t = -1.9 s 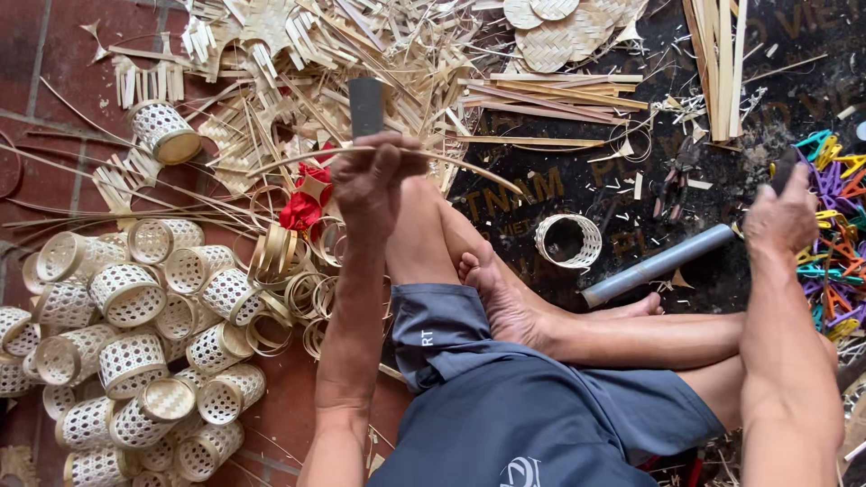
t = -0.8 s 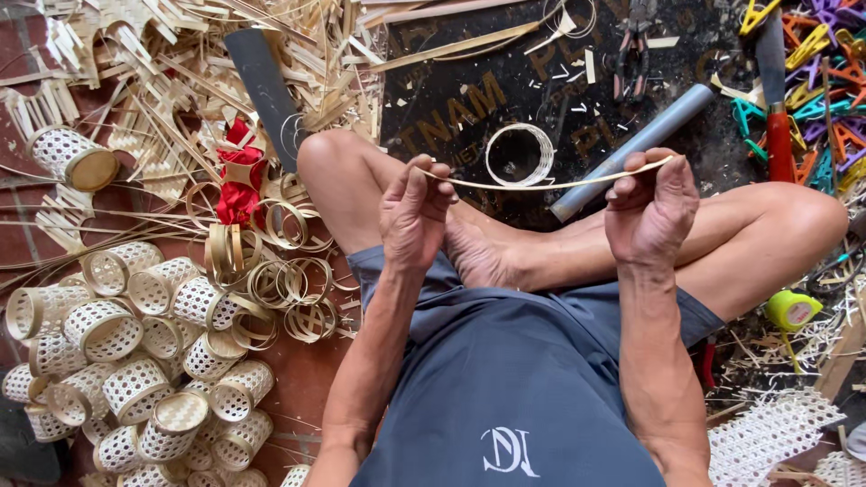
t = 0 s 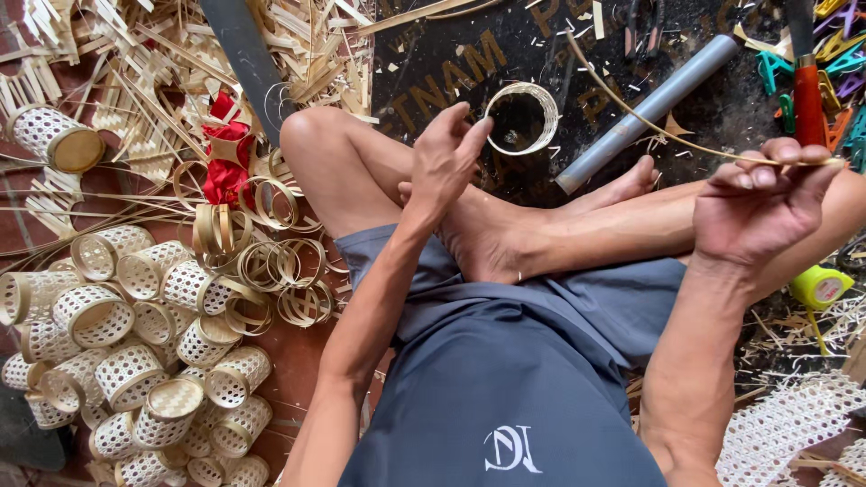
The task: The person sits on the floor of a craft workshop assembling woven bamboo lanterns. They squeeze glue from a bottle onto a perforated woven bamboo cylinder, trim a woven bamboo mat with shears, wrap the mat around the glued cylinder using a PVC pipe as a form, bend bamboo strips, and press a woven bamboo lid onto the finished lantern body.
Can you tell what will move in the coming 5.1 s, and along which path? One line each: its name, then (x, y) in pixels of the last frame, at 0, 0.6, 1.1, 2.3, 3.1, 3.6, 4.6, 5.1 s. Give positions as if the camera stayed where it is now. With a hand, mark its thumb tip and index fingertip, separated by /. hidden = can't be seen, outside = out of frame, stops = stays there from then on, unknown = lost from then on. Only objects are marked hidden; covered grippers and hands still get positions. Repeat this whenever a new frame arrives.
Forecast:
perforated woven bamboo cylinder: (521, 119) (515, 137) (517, 120) (512, 133) (510, 144) (529, 142) (524, 156) (528, 156)
thin bamboo strip: (679, 141) (675, 198) (582, 159) (515, 102) (513, 113) (531, 114) (525, 127) (530, 131)
left hand: (483, 128)/(467, 110) (550, 137)/(521, 134) (447, 148)/(467, 132) (505, 158)/(503, 158) (494, 180)/(499, 177) (504, 182)/(510, 180) (504, 189)/(513, 184) (505, 201)/(519, 189)
right hand: (832, 170)/(804, 172) (814, 228)/(789, 225) (734, 139)/(703, 139) (528, 187)/(532, 174) (529, 187)/(530, 176) (526, 160)/(529, 161) (532, 186)/(532, 184) (537, 182)/(539, 183)

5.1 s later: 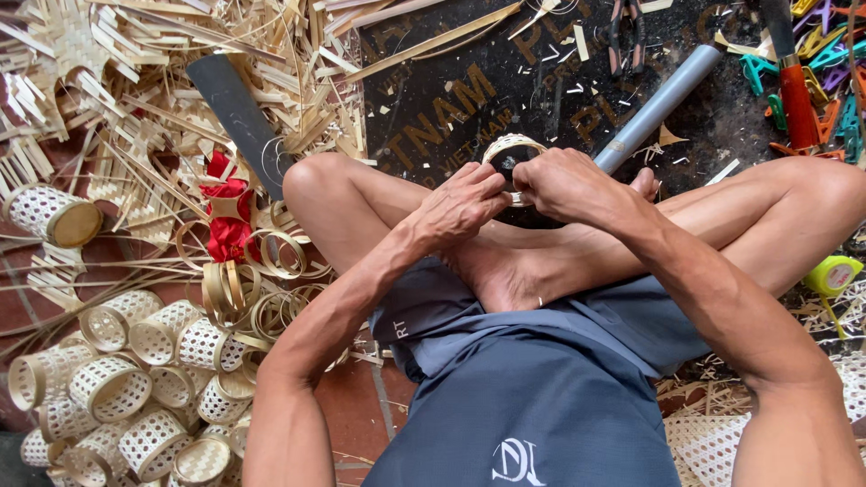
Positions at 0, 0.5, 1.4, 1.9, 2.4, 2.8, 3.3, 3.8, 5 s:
perforated woven bamboo cylinder: (516, 168) (476, 256) (474, 259) (477, 261) (478, 272) (486, 274) (487, 269) (492, 266) (474, 257)
thin bamboo strip: (514, 143) (473, 238) (469, 240) (475, 247) (482, 276) (491, 283) (491, 269) (492, 255) (464, 218)
left hand: (498, 214)/(511, 201) (467, 323)/(476, 295) (464, 321)/(481, 295) (467, 311)/(471, 296) (468, 327)/(472, 304) (478, 338)/(482, 312) (479, 329)/(486, 305) (464, 323)/(472, 308) (473, 319)/(478, 291)
right hand: (527, 192)/(529, 192) (512, 298)/(500, 287) (510, 312)/(492, 287) (530, 306)/(509, 286) (528, 312)/(515, 296) (535, 322)/(516, 305) (528, 325)/(503, 301) (531, 329)/(512, 316) (530, 280)/(524, 242)

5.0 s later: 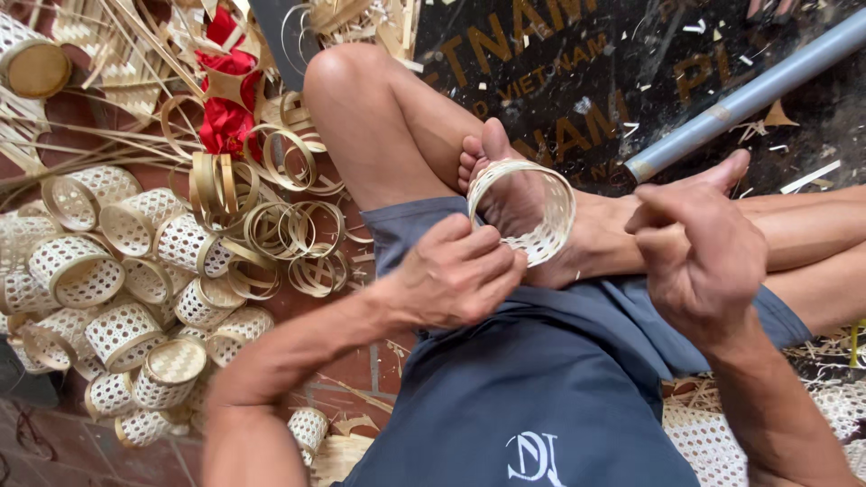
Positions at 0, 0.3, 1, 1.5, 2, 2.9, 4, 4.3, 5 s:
perforated woven bamboo cylinder: (522, 212) (544, 206) (541, 189) (525, 180) (575, 116) (599, 18) (592, 34) (591, 58) (584, 124)
thin bamboo strip: (521, 164) (548, 156) (543, 134) (523, 132) (580, 54) outside outside (590, 9) (583, 81)
left hand: (504, 281)/(519, 252) (540, 225)/(520, 179) (521, 148)/(524, 137) (501, 145)/(502, 125) (556, 77)/(565, 47) outside (570, 22)/outside (561, 45)/(556, 23) (570, 82)/(568, 69)
right hand: (576, 250)/(582, 206) (575, 178)/(581, 165) (560, 143)/(565, 134) (527, 136)/(516, 123) (602, 62)/(582, 38) outside outside/(643, 6) (603, 17)/(622, 17) (600, 102)/(610, 82)

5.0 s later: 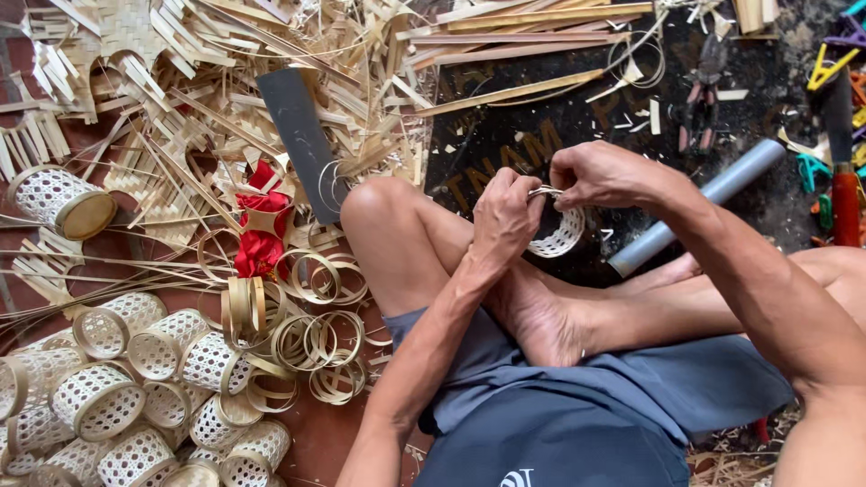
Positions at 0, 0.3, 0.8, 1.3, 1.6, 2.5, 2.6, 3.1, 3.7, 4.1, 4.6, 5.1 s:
perforated woven bamboo cylinder: (553, 223) (534, 187) (547, 186) (554, 177) (548, 160) (548, 159) (546, 159) (541, 163) (540, 168) (544, 179) (516, 236) (518, 242)
thin bamboo strip: (547, 191) (528, 154) (538, 153) (545, 145) (541, 128) (549, 121) (548, 121) (542, 126) (541, 132) (544, 142) (521, 264) (523, 271)
round woven bamboo lid: hidden hidden outside outside (557, 165) (548, 156) (546, 155) (540, 161) (540, 167) (543, 178) (520, 275) (520, 280)
left hand: (537, 193)/(534, 183) (512, 162)/(505, 160) (518, 183)/(510, 167) (523, 175)/(518, 159) (516, 156)/(516, 137) (522, 162)/(515, 128) (526, 170)/(510, 129) (531, 178)/(510, 130) (518, 167)/(508, 135) (520, 166)/(517, 136) (494, 265)/(491, 252) (502, 272)/(493, 257)
right hand: (563, 205)/(568, 188) (544, 149)/(550, 137) outside outside (584, 165)/(586, 159) (560, 153)/(577, 139) (559, 152)/(571, 138) (544, 166)/(562, 150) (563, 154)/(564, 139) (560, 160)/(562, 142) (543, 266)/(556, 253) (542, 269)/(554, 257)

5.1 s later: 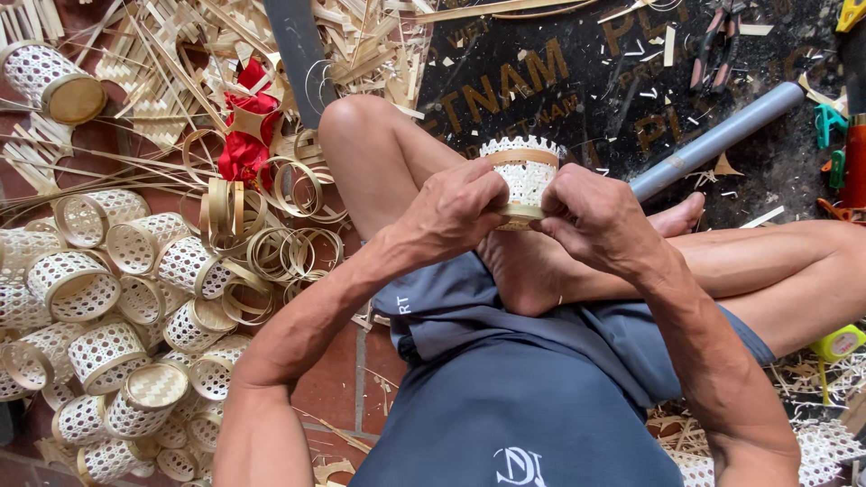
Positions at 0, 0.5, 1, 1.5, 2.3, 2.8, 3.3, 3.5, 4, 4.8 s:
perforated woven bamboo cylinder: (521, 180) (528, 151) (532, 147) (574, 125) (572, 161) (578, 134) (587, 120) (587, 120) (587, 120) (575, 125)
thin bamboo strip: (522, 211) (531, 124) (533, 108) (578, 88) (582, 92) (585, 95) (593, 81) (593, 81) (593, 81) (585, 89)
round woven bamboo lid: (518, 222) (528, 161) (531, 150) (573, 128) (571, 163) (578, 134) (585, 122) (585, 122) (585, 122) (573, 129)
thin bamboo strip: (501, 7) (501, 7) (501, 7) (501, 7) (501, 7) (501, 7) (627, 16) (684, 99) (584, 150) (584, 92)
left hand: (501, 218)/(493, 200) (503, 163)/(498, 133) (504, 159)/(496, 110) (541, 128)/(542, 89) (552, 128)/(566, 117) (543, 118)/(538, 111) (524, 103)/(525, 88) (507, 87)/(526, 71) (458, 94)/(471, 75) (527, 172)/(543, 160)
right hand: (544, 221)/(558, 207) (548, 164)/(561, 159) (549, 161)/(563, 135) (591, 126)/(594, 122) (574, 124)/(581, 124) (619, 56)/(619, 60) outside (731, 91)/(702, 88) (724, 119)/(716, 102) (562, 187)/(573, 185)

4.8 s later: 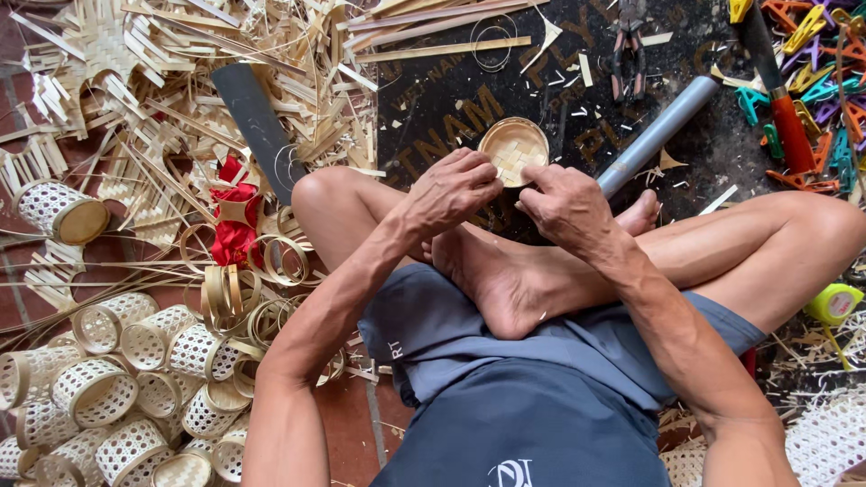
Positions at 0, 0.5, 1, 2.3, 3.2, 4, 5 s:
perforated woven bamboo cylinder: (514, 152) (512, 157) (519, 161) (512, 164) (510, 167) (510, 171) (509, 161)
thin bamboo strip: (514, 119) (512, 126) (521, 130) (511, 134) (508, 134) (508, 140) (507, 131)
thin bamboo strip: (514, 122) (512, 129) (520, 134) (511, 138) (509, 138) (509, 144) (508, 134)
left hand: (487, 200)/(499, 186) (493, 202)/(502, 188) (493, 210)/(510, 196) (492, 212)/(502, 198) (497, 213)/(499, 204) (503, 210)/(493, 211) (491, 198)/(502, 191)
right hand: (521, 206)/(531, 203) (525, 195)/(524, 191) (514, 187)/(515, 184) (524, 204)/(517, 200) (521, 208)/(522, 204) (518, 208)/(529, 214) (514, 193)/(520, 188)

